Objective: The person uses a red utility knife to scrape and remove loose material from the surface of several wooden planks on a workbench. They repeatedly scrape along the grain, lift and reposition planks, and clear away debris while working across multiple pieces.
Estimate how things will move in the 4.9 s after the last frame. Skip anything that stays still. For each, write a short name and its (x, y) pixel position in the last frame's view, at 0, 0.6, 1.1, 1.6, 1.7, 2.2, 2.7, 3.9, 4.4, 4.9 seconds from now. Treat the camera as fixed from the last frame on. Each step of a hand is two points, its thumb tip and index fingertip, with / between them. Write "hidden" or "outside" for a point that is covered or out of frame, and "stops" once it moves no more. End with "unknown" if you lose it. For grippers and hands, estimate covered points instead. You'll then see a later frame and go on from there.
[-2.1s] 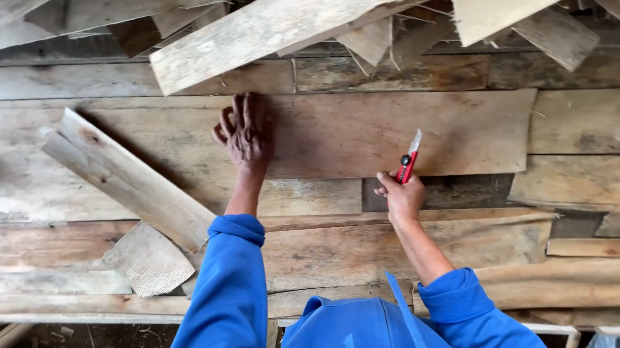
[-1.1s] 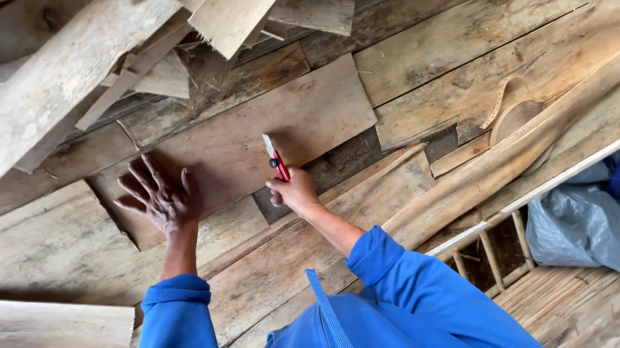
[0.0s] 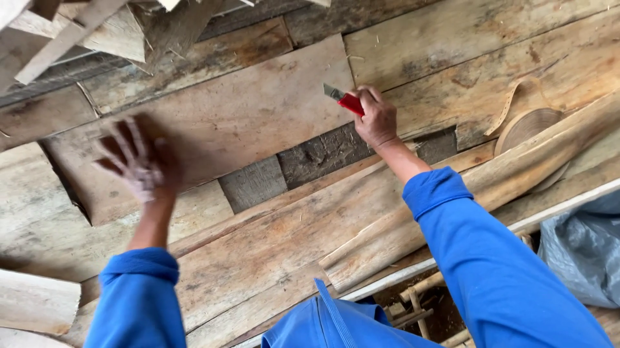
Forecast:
red utility knife: (349, 102) (339, 106) (379, 59) (354, 58) (353, 59) (353, 71) (367, 104) (353, 62) (359, 89) (367, 114)
wide pinkish wood veneer sheet: (203, 130) (206, 131) (213, 120) stops
left hand: (161, 140)/(127, 117) (335, 93)/(316, 59) (344, 91)/(321, 54) stops
right hand: (352, 102)/(354, 91) (345, 109)/(345, 94) (380, 76)/(386, 50) (361, 76)/(359, 44) (360, 77)/(357, 45) (361, 93)/(358, 58) (375, 123)/(372, 94) (361, 81)/(358, 48) (368, 111)/(365, 79) (377, 136)/(374, 105)

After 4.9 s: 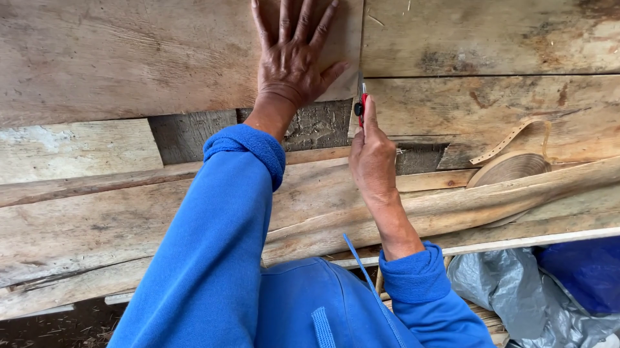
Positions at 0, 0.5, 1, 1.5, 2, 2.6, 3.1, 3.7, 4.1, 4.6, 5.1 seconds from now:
red utility knife: (361, 104) (361, 114) (388, 110) (384, 104) (373, 108) (380, 53) (375, 35) (367, 27) (368, 27) (366, 46) (362, 87)
wide pinkish wood veneer sheet: (165, 50) (165, 50) (157, 43) (160, 48) (147, 47) (154, 52) (148, 50) (153, 51) stops
left hand: (349, 63)/(337, 1) (350, 76)/(337, 9) (350, 80)/(355, 26) (354, 107)/(354, 27) (351, 102)/(357, 24) (348, 85)/(345, 20) (351, 76)/(351, 20) (353, 72)/(352, 18) (355, 71)/(353, 17) stops
right hand: (362, 132)/(373, 98) (361, 140)/(373, 109) (382, 129)/(399, 104) (381, 122)/(395, 95) (372, 127)/(381, 96) (364, 74)/(372, 67) (372, 60)/(384, 22) (370, 55)/(379, 14) (367, 59)/(382, 14) (367, 79)/(378, 35) (364, 114)/(374, 77)

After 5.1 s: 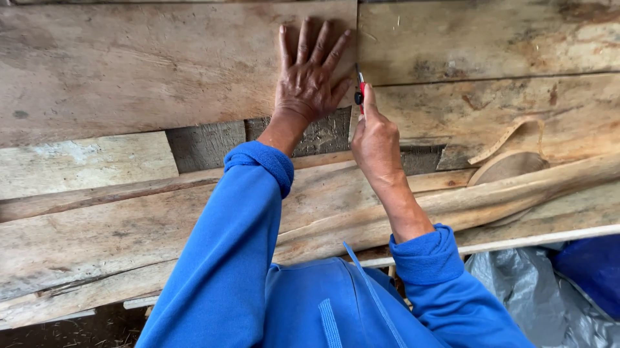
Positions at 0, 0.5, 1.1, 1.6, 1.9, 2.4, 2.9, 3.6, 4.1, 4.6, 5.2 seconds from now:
red utility knife: (360, 94) (362, 112) (360, 121) (362, 131) (362, 132) (362, 134) (379, 68) (362, 52) (360, 98) (360, 122) (359, 133)
left hand: (355, 78)/(349, 31) (356, 95)/(353, 36) (355, 107)/(355, 40) (356, 109)/(355, 41) (350, 100)/(356, 38) (354, 98)/(356, 34) (351, 99)/(346, 28) (351, 98)/(344, 27) (348, 93)/(345, 28) stops
right hand: (363, 118)/(370, 84) (365, 137)/(372, 105) (361, 148)/(370, 118) (363, 154)/(371, 126) (363, 153)/(369, 124) (361, 155)/(371, 127) (379, 89)/(391, 59) (364, 77)/(373, 40) (362, 123)/(370, 89) (361, 147)/(371, 116) (360, 158)/(369, 128)

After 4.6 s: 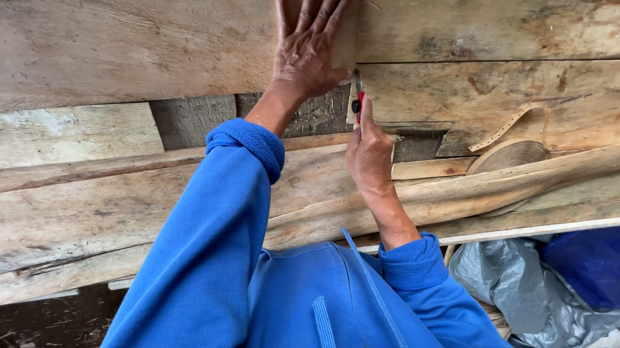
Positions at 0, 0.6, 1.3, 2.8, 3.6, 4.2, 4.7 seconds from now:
red utility knife: (358, 102) (356, 115) (388, 113) (410, 84) (374, 11) (365, 3) (367, 21)
wide pinkish wood veneer sheet: (161, 39) (161, 39) (152, 30) (141, 110) stops
left hand: (350, 69)/outside (350, 70)/outside (352, 77)/outside (325, 140)/(315, 114) (344, 44)/outside (344, 53)/outside (345, 48)/outside
right hand: (358, 129)/(370, 96) (356, 141)/(367, 109) (377, 130)/(393, 108) (393, 103)/(403, 88) (374, 41)/outside (368, 36)/outside (371, 52)/(376, 9)

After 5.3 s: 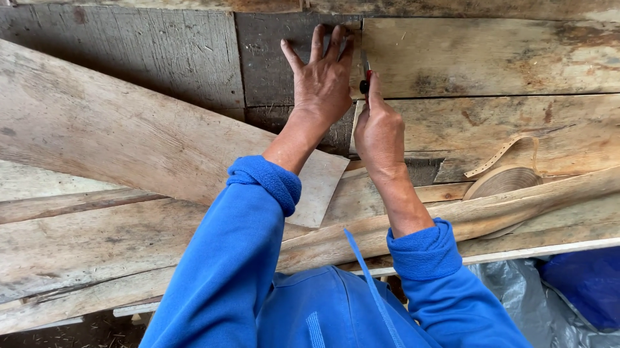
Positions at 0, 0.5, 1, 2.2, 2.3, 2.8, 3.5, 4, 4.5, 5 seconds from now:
red utility knife: (366, 80) (362, 110) (363, 126) (415, 78) (412, 78) (413, 80) (418, 80) stops
small veneer offcut strip: hidden hidden hidden (344, 46) (347, 50) (342, 61) hidden hidden hidden hidden
small veneer offcut chip: hidden hidden hidden hidden hidden hidden (360, 90) (360, 87) (372, 91) (354, 65)
left hand: (345, 83)/(353, 36) (344, 79)/(354, 37) (332, 82)/(355, 35) (354, 63)/(336, 16) (359, 63)/(344, 19) (343, 56)/(336, 53) (324, 170)/(308, 148) (363, 104)/(360, 90) (366, 84)/(363, 108) (365, 82)/(349, 85)
right hand: (369, 107)/(375, 72) (365, 137)/(373, 104) (368, 150)/(371, 118) (396, 95)/(404, 82) (396, 97)/(405, 82) (396, 99)/(405, 85) (398, 95)/(405, 91) (401, 97)/(407, 93) (398, 99)/(406, 87) (400, 98)/(408, 88)

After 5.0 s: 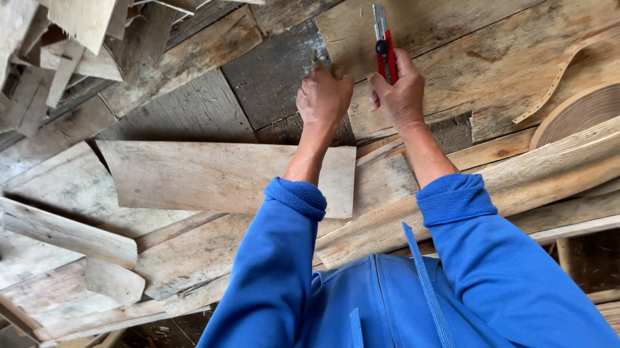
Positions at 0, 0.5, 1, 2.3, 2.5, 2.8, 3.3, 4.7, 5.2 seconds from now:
red utility knife: (384, 46) (384, 50) (418, 46) (360, 122) (359, 124) (362, 132) stops
small veneer offcut chip: (322, 61) (285, 262) hidden hidden hidden hidden hidden hidden hidden
left hand: (338, 71)/(331, 79) (295, 254)/(274, 276) (369, 91)/(370, 70) (358, 75)/(367, 72) (358, 76)/(366, 76) (360, 66)/(365, 73) (362, 73)/(369, 70) (372, 107)/(366, 81) (379, 68)/(382, 71)
right hand: (372, 73)/(375, 60) (370, 74)/(376, 62) (413, 57)/(412, 47) (371, 146)/(365, 113) (369, 149)/(364, 114) (370, 156)/(366, 122) (372, 151)/(370, 120) (371, 158)/(367, 126) (370, 161)/(365, 128)

